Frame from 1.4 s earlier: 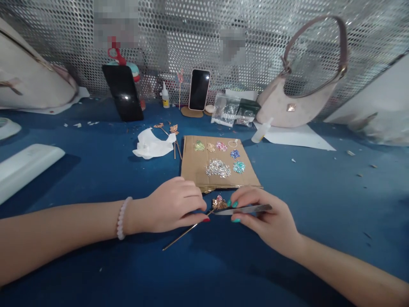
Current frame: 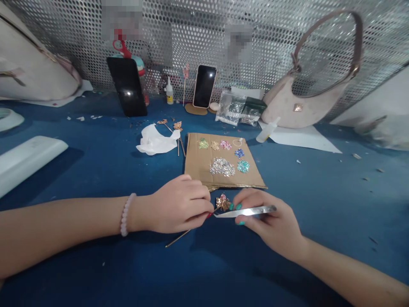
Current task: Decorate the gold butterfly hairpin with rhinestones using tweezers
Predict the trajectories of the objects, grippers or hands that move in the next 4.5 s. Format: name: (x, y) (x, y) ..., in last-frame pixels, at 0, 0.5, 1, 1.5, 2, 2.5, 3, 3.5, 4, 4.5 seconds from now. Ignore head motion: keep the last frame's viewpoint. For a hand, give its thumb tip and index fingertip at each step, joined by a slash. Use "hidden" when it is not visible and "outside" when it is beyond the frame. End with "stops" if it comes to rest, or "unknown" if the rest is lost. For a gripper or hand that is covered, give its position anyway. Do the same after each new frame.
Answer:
metal tweezers: (246, 211) (245, 212) (246, 213) (245, 215) (245, 215) (245, 216) (245, 220) (245, 220) (249, 214) (254, 224)
left hand: (210, 213)/(209, 214) (208, 211)/(207, 213) (209, 213)/(208, 214) (208, 212)/(207, 214) (208, 212)/(208, 214) (208, 216)/(209, 216) (208, 215)/(208, 217) (205, 212)/(208, 215) (212, 211)/(200, 212) (214, 221)/(209, 219)
right hand: (234, 214)/(240, 216) (234, 215)/(241, 218) (233, 216)/(239, 217) (232, 220)/(240, 222) (232, 219)/(240, 222) (232, 220)/(240, 222) (231, 224)/(239, 225) (232, 223)/(239, 224) (242, 213)/(245, 215) (240, 225)/(244, 225)

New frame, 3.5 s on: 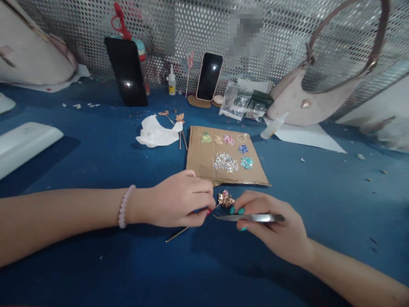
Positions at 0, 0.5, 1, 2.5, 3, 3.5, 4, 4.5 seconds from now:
metal tweezers: (251, 217) (255, 212) (261, 222) (267, 222) (266, 231) (259, 239) (262, 235) (265, 235)
left hand: (207, 208)/(210, 211) (216, 207)/(202, 208) (217, 217)/(212, 215) (212, 209)/(220, 215) (210, 210)/(216, 214) (202, 218)/(203, 221) (199, 214)/(202, 217) (206, 200)/(206, 208)
right hand: (236, 220)/(244, 222) (246, 210)/(250, 213) (244, 222)/(251, 223) (251, 222)/(259, 220) (249, 227)/(255, 231) (243, 236)/(249, 239) (246, 233)/(251, 236) (256, 231)/(252, 237)

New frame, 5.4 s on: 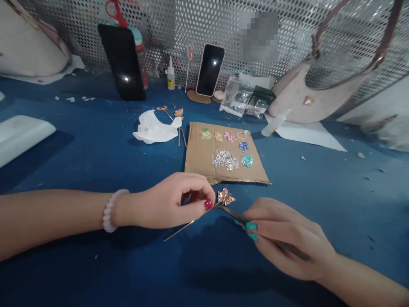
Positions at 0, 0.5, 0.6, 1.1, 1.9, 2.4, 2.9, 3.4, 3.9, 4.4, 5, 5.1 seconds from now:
metal tweezers: (263, 232) (260, 232) (260, 232) (261, 232) (260, 232) (261, 235) (257, 238) (258, 239) (258, 239) (262, 240) (271, 217) (271, 217)
left hand: (206, 202)/(207, 210) (205, 207)/(208, 210) (205, 208)/(208, 210) (205, 206)/(207, 211) (208, 202)/(205, 209) (212, 211)/(214, 221) (209, 216)/(207, 223) (204, 213)/(203, 222) (207, 217)/(204, 223) (210, 214)/(212, 224) (204, 207)/(225, 207) (205, 207)/(228, 206)
right hand: (257, 229)/(249, 234) (258, 230)/(248, 235) (257, 229)/(248, 233) (256, 230)/(247, 235) (254, 230)/(248, 234) (257, 233)/(250, 238) (256, 233)/(247, 242) (258, 239)/(248, 244) (256, 237)/(247, 243) (259, 237)/(249, 242) (261, 214)/(258, 218) (260, 213)/(256, 217)

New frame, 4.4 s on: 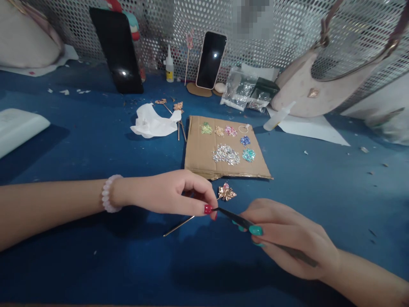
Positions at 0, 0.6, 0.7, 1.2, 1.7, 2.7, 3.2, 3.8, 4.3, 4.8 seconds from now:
metal tweezers: (265, 236) (275, 213) (275, 212) (274, 212) (276, 205) (275, 207) (275, 209) (275, 210) (271, 213) (269, 213)
left hand: (211, 210)/(213, 220) (205, 202)/(227, 202) (205, 203)/(229, 201) (205, 203)/(228, 202) (206, 202)/(229, 201) (207, 200)/(223, 205) (206, 201)/(223, 206) (211, 200)/(217, 211) (212, 202)/(215, 214) (211, 203)/(215, 217)
right hand: (262, 232)/(252, 238) (264, 209)/(261, 214) (263, 208)/(259, 213) (261, 204)/(257, 211) (262, 202)/(261, 207) (261, 202)/(257, 210) (261, 203)/(262, 213) (261, 204)/(262, 213) (257, 207)/(256, 217) (254, 207)/(255, 218)

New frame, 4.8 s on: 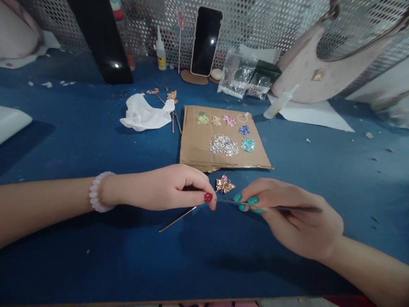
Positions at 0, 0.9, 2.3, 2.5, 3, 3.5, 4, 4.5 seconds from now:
metal tweezers: (270, 206) (271, 205) (275, 212) (276, 213) (279, 210) (279, 168) (243, 128) (226, 137)
left hand: (208, 197)/(212, 211) (209, 196)/(213, 210) (212, 195)/(213, 211) (210, 195)/(212, 211) (210, 195)/(212, 211) (207, 184)/(209, 186) (199, 134)/(202, 136) (200, 150)/(207, 143)
right hand: (254, 199)/(255, 212) (257, 202)/(257, 211) (259, 207)/(256, 222) (259, 205)/(255, 223) (258, 206)/(257, 216) (273, 174)/(278, 168) (239, 133)/(242, 128) (223, 141)/(217, 138)

